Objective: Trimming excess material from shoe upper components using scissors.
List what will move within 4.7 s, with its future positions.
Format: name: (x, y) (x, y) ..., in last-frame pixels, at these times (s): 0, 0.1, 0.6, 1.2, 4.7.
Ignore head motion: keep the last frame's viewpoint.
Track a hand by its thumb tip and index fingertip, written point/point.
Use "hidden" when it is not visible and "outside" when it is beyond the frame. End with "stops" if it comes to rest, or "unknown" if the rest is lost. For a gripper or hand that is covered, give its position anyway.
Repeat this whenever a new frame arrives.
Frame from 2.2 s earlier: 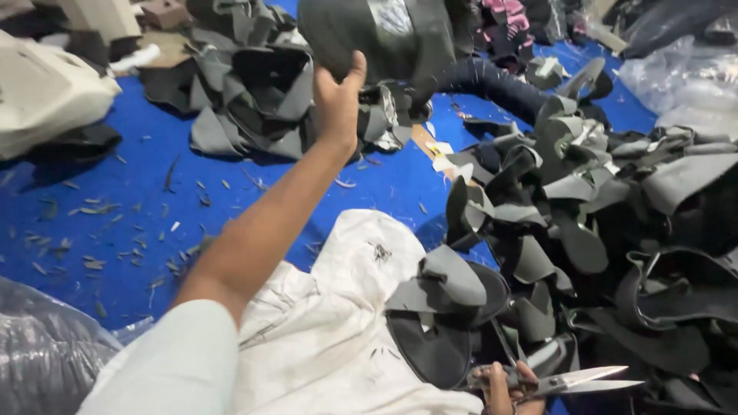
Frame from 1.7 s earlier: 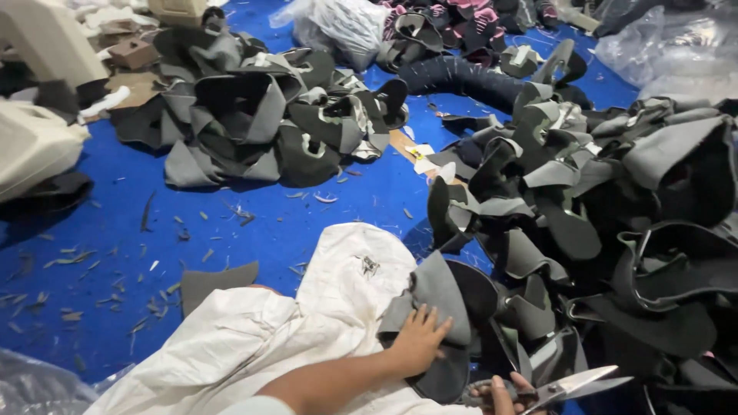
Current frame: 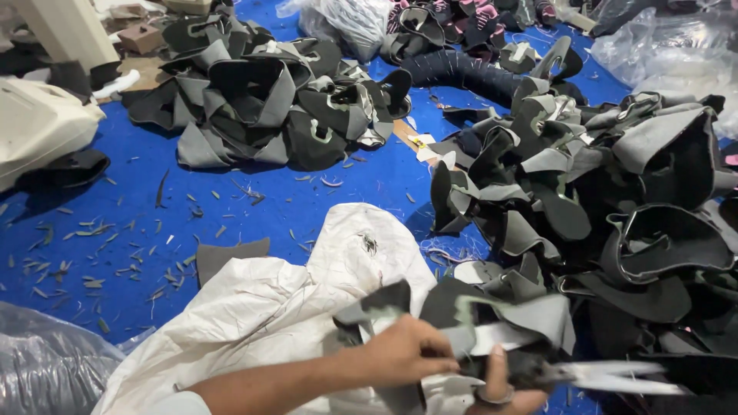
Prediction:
large metal scissors: hidden (547, 374) (576, 383) outside outside
black and grey shoe upper: (496, 325) (469, 326) (471, 349) (444, 330) (398, 330)
left hand: (455, 370)/(452, 362) (446, 358)/(441, 350) (426, 353)/(420, 351) (422, 333)/(416, 333) (397, 342)/(396, 340)

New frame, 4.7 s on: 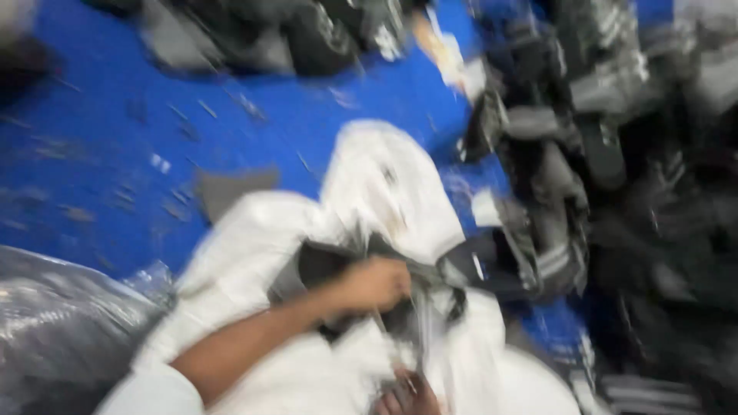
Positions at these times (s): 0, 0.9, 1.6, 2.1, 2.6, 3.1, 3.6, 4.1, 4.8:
large metal scissors: (415, 352) (416, 346) (398, 345) (392, 339) (386, 345) (425, 355) (460, 322) (457, 308) (451, 311)
black and grey shoe upper: (317, 282) (317, 282) (327, 264) (324, 255) (342, 265) (350, 251) (376, 333) (385, 316) (378, 304)
left hand: (400, 289)/(398, 285) (396, 283)/(393, 280) (386, 250)/(382, 252) (389, 280)/(392, 277) (304, 197)/(334, 200) (318, 287)/(317, 279) (407, 325)/(403, 318) (380, 309)/(384, 304) (400, 326)/(397, 323)
right hand: (417, 384)/(408, 377) (408, 373)/(398, 369) (373, 385)/(400, 357) (390, 371)/(406, 344) (381, 375)/(393, 353) (403, 367)/(420, 351) (423, 332)/(440, 319) (418, 329)/(436, 319) (409, 339)/(429, 313)

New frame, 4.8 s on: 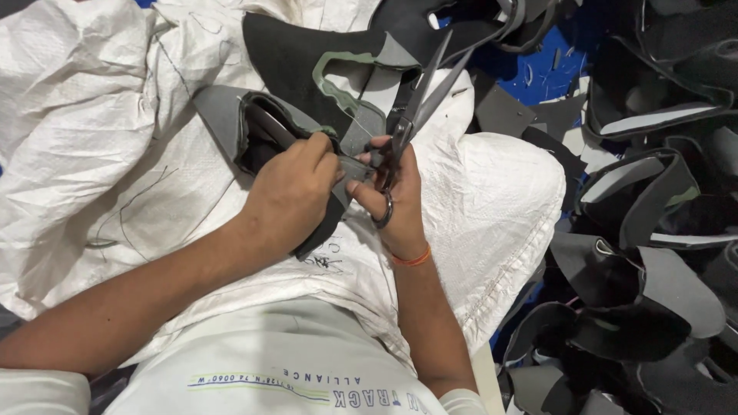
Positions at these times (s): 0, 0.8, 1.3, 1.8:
left hand: (335, 176)/(328, 173) (304, 173)/(298, 164) (300, 184)/(298, 177) (277, 202)/(269, 192)

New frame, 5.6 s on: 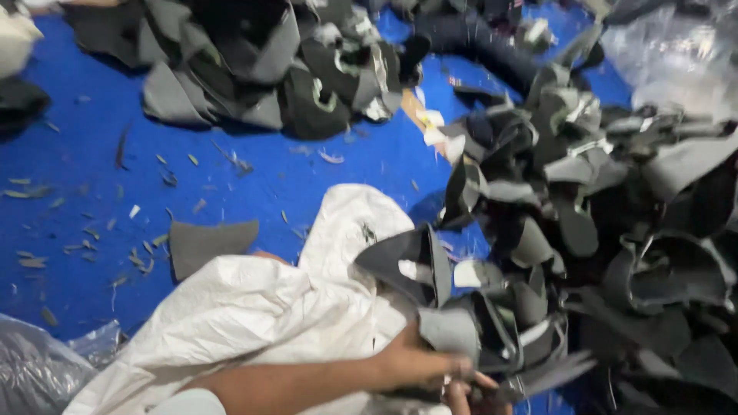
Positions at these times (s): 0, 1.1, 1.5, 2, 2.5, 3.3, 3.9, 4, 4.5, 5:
large metal scissors: hidden (465, 385) (546, 412) outside outside (478, 392) outside outside outside outside
black and grey shoe upper: (467, 334) (426, 297) (468, 377) (457, 382) (457, 374) (439, 267) (409, 300) (408, 299) (414, 299) (412, 293)
left hand: (465, 355)/(471, 339) (447, 329)/(448, 310) (468, 379)/(448, 365) (424, 273)/(416, 285) (442, 355)/(428, 363) (421, 345)/(440, 340) (405, 343)/(414, 340) (407, 344)/(415, 339) (409, 326)/(414, 325) (442, 319)/(440, 297)

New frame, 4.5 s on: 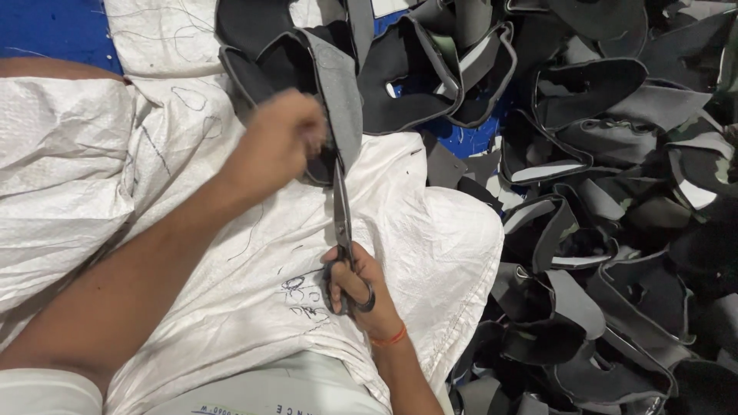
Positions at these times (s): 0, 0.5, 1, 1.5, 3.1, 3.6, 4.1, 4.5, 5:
large metal scissors: (345, 244) (409, 210) (453, 177) (394, 168) hidden (515, 160) (469, 140) (475, 143) (485, 142)
black and grey shoe upper: (300, 98) (299, 86) (353, 66) (330, 79) (389, 160) (390, 151) hidden hidden hidden
black and grey shoe upper: (288, 14) (288, 14) (288, 14) (288, 14) (288, 14) (288, 14) (288, 14) (300, 8) (393, 63)
left hand: (305, 137)/(311, 135) (347, 111)/(339, 79) (371, 92)/(371, 41) (341, 72)/(333, 7) (359, 170)/(389, 125) (357, 90)/(364, 66) outside (308, 92)/(321, 47) (357, 50)/(365, 30)
right hand: (338, 262)/(327, 261) (372, 242)/(379, 214) (401, 194)/(435, 160) (363, 221)/(380, 163) unknown

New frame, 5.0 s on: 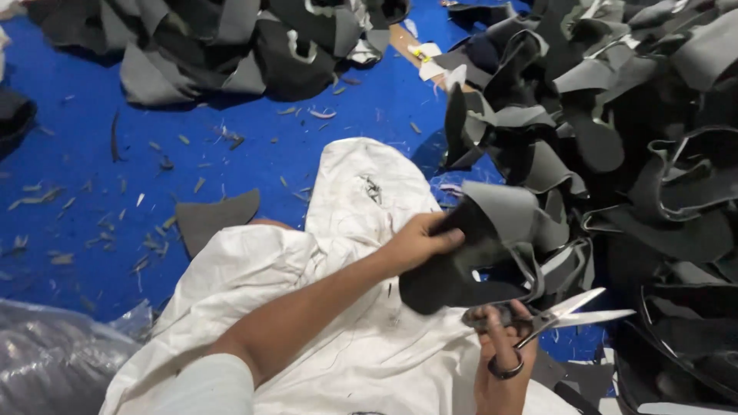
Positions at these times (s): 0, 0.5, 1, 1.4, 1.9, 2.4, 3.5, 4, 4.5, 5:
large metal scissors: (551, 317) (552, 320) (558, 320) (556, 315) (539, 334) (453, 325) (453, 326) (452, 326) (449, 316) hidden
black and grey shoe upper: (475, 248) (465, 299) (436, 326) (435, 316) (419, 288) (412, 287) (416, 284) (418, 280) (418, 264) (444, 296)
left hand: (450, 237)/(458, 227) (444, 281)/(455, 271) (399, 265)/(462, 312) (421, 255)/(449, 273) (416, 266)/(429, 261) (414, 270)/(423, 256) (412, 269)/(422, 253) (415, 271)/(424, 257) (427, 274)/(431, 253) (440, 287)/(453, 275)
right hand: (495, 319)/(508, 300) (506, 337)/(506, 339) (497, 337)/(518, 316) (499, 329)/(523, 303) (489, 357)/(515, 317) (446, 386)/(432, 325) (424, 360)/(437, 329) (425, 365)/(426, 330) (422, 334)/(431, 318) (457, 355)/(471, 330)

